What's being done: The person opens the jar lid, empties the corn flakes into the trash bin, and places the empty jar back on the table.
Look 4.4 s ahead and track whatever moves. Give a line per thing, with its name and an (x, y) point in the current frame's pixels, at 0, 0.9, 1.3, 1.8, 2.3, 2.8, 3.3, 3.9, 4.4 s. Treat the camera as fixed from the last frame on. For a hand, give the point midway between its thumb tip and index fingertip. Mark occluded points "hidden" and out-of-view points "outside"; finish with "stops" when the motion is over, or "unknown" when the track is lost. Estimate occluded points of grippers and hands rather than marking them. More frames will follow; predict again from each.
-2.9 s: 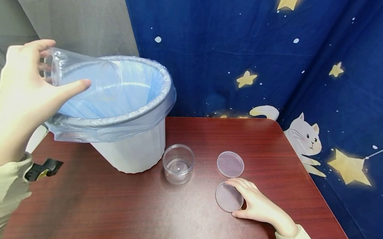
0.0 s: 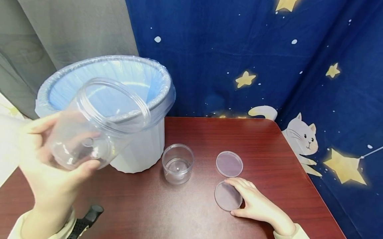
clear plastic jar: hidden (137, 155) (150, 164) (161, 175) (169, 186) (174, 193) stops

